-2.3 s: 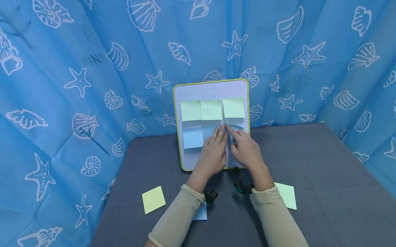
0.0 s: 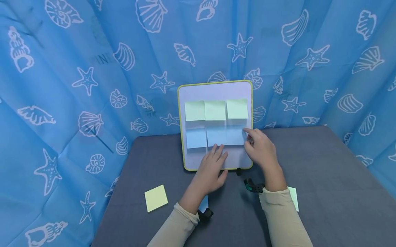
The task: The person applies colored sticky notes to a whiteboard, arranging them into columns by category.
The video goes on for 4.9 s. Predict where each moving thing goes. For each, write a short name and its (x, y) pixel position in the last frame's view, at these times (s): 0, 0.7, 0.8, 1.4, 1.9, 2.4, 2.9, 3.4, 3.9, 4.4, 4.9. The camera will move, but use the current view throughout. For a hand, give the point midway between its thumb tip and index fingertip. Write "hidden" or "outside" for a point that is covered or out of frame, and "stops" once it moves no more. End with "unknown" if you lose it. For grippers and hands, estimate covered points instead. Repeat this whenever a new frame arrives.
left hand: (231, 161) (211, 169) (207, 170) (187, 176) (173, 183) (162, 190) (163, 197) (162, 202) (162, 202) (161, 200) (159, 196)
right hand: (249, 135) (239, 141) (235, 142) (211, 156) (196, 169) (184, 181) (171, 193) (167, 201) (164, 204) (163, 200) (165, 199)

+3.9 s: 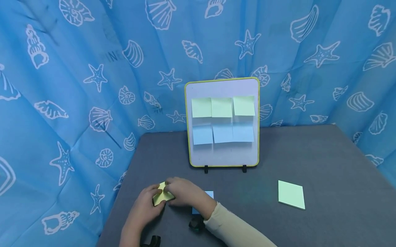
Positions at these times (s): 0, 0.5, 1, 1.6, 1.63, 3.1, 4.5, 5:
yellow sticky note: (163, 193) (162, 192) (164, 189) (165, 190) (165, 190) (163, 189) (164, 188) (167, 177)
right hand: (170, 199) (170, 195) (172, 194) (174, 196) (174, 196) (171, 191) (172, 187) (176, 177)

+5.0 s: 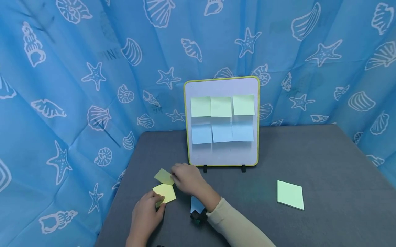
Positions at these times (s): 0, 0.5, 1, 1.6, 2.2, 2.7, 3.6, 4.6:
yellow sticky note: (164, 177) (177, 160) (193, 153) (200, 150) (201, 149) (201, 150) (201, 151) (201, 155)
left hand: (169, 203) (170, 203) (169, 203) (170, 194) (184, 161) (199, 155) stops
right hand: (175, 177) (188, 162) (202, 156) (210, 153) (211, 154) (210, 156) (210, 159) (207, 156)

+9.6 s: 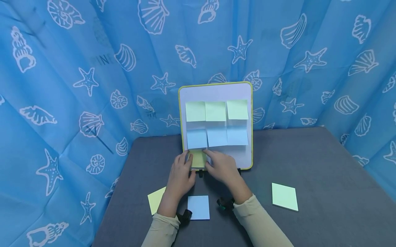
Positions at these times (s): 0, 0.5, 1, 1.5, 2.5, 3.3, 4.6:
right hand: (208, 157) (209, 157) (208, 157) (208, 157) (208, 157) (207, 162) (190, 179)

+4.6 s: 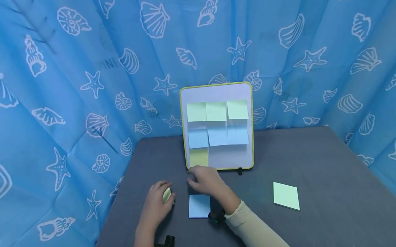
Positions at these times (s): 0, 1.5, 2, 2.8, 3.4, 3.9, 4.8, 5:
left hand: (178, 189) (168, 202) stops
right hand: (191, 178) (170, 204) (170, 202) (171, 199) stops

